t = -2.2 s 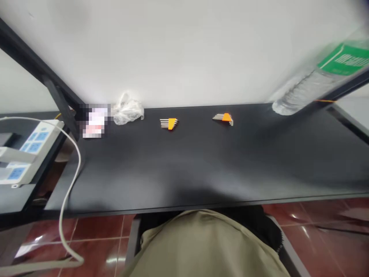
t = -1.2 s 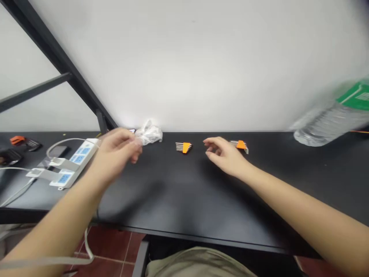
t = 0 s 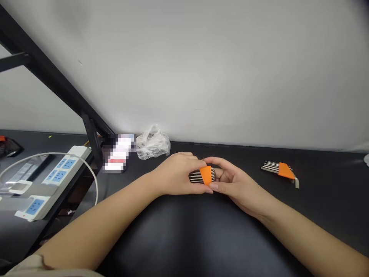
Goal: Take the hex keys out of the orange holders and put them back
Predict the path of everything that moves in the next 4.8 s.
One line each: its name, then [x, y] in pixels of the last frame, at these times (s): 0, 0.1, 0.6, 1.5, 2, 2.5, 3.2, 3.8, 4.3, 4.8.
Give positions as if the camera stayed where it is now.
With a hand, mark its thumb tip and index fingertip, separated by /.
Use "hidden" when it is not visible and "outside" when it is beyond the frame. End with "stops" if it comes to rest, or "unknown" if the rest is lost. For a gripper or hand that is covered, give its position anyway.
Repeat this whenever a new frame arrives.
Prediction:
orange hex key holder: [206, 175] [204, 178] [197, 181] [207, 191] [220, 232] outside [239, 167] [182, 160] [199, 150] [204, 168]
bunch of silver hex keys: [199, 176] [198, 179] [203, 180] [227, 196] [234, 188] [234, 186] [239, 192] [242, 190] stops
left hand: [212, 193]/[205, 180] [210, 197]/[200, 183] [202, 197]/[197, 181] [218, 212]/[211, 200] unknown
right hand: [209, 184]/[203, 162] [208, 187]/[201, 165] [207, 187]/[201, 169] [236, 204]/[231, 193] [242, 193]/[239, 185] [247, 184]/[243, 184] [254, 192]/[258, 197] unknown

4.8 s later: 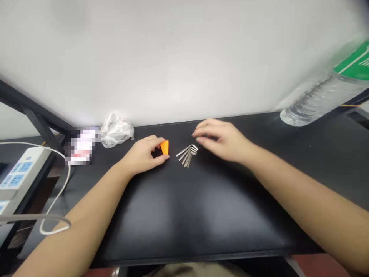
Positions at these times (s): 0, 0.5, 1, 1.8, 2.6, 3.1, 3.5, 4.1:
bunch of silver hex keys: [188, 155] [186, 153] [186, 142] [185, 142] [186, 142] [186, 143] stops
right hand: [198, 145]/[190, 142] [195, 154]/[184, 151] [193, 147]/[183, 142] [193, 147]/[190, 148] [194, 146]/[189, 148] [195, 148]/[193, 152] [196, 150]/[198, 155] [203, 156]/[203, 159]

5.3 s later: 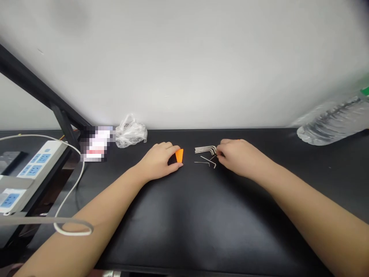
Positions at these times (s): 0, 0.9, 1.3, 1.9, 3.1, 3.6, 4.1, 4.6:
right hand: [223, 155]/[225, 160] [228, 161]/[230, 165] [215, 165]/[216, 169] [215, 160]/[217, 167] [204, 156]/[194, 149] [207, 158]/[202, 155] [208, 150]/[205, 148] [208, 153]/[199, 149]

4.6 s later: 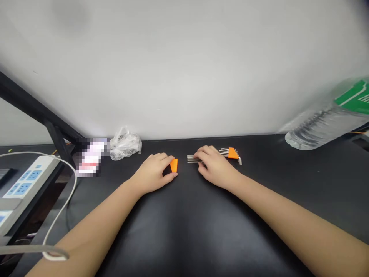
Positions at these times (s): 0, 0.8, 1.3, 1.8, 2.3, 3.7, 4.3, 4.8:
orange hex key holder: [174, 165] [172, 165] [174, 168] [176, 168] [178, 172] [174, 166] stops
largest silver hex key: hidden [205, 153] [187, 162] [186, 161] [186, 166] [180, 156] [180, 157] [180, 159]
left hand: [176, 174]/[177, 162] [172, 173]/[178, 158] [175, 176]/[179, 162] [177, 177]/[181, 163] [179, 182]/[183, 169] [177, 175]/[178, 162] [177, 176]/[179, 162] [177, 179]/[179, 165]
right hand: [202, 164]/[193, 160] [214, 157]/[217, 161] [202, 165]/[192, 166] [202, 166]/[194, 168] [202, 168]/[193, 170] [200, 164]/[195, 167] [200, 166]/[191, 167] [201, 168]/[192, 170]

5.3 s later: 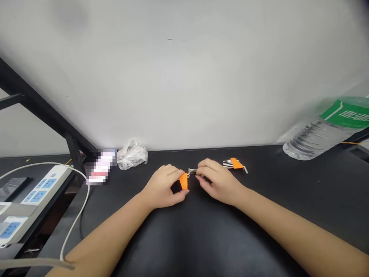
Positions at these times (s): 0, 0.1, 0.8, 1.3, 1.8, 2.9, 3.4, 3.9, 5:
medium silver hex key: hidden hidden [201, 169] [195, 176] [190, 179] [183, 175] [183, 174] hidden hidden
medium silver hex key: hidden hidden hidden hidden hidden hidden [209, 170] [191, 179] [189, 182]
left hand: [186, 190]/[187, 177] [183, 188]/[184, 175] [181, 187]/[188, 171] [181, 185]/[186, 170] [182, 188]/[187, 166] [182, 185]/[184, 163] [181, 184]/[184, 164] [183, 185]/[187, 169] [187, 191]/[190, 175]
right hand: [201, 177]/[197, 178] [205, 170]/[201, 172] [212, 173]/[212, 175] [208, 180]/[205, 181] [205, 182]/[200, 184] [205, 170]/[200, 170] [220, 175]/[220, 177] [202, 183]/[199, 186] [196, 186]/[193, 186]

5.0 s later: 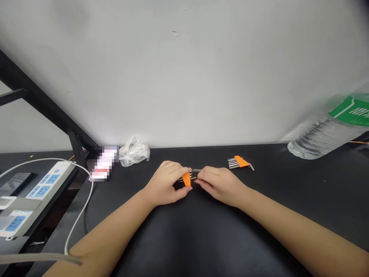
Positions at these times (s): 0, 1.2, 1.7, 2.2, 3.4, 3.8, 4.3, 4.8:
orange hex key holder: [187, 179] [182, 174] [184, 175] [187, 178] [183, 175] [183, 169] [185, 171] [186, 174]
medium silver hex key: [192, 179] [186, 174] hidden hidden hidden hidden hidden hidden
thin silver hex key: hidden [208, 171] [193, 179] [193, 181] [188, 177] hidden hidden hidden
thin silver hex key: hidden hidden hidden hidden [199, 171] [208, 168] [195, 175] [194, 177]
left hand: [189, 188]/[193, 172] [183, 182]/[189, 167] [185, 183]/[190, 167] [188, 187]/[193, 165] [185, 183]/[189, 163] [184, 179]/[193, 174] [186, 179]/[190, 162] [188, 182]/[190, 161]
right hand: [199, 183]/[196, 183] [218, 177]/[219, 179] [203, 182]/[203, 187] [202, 183]/[195, 187] [209, 170]/[206, 172] [219, 173]/[218, 176] [207, 179]/[206, 183] [207, 179]/[203, 183]

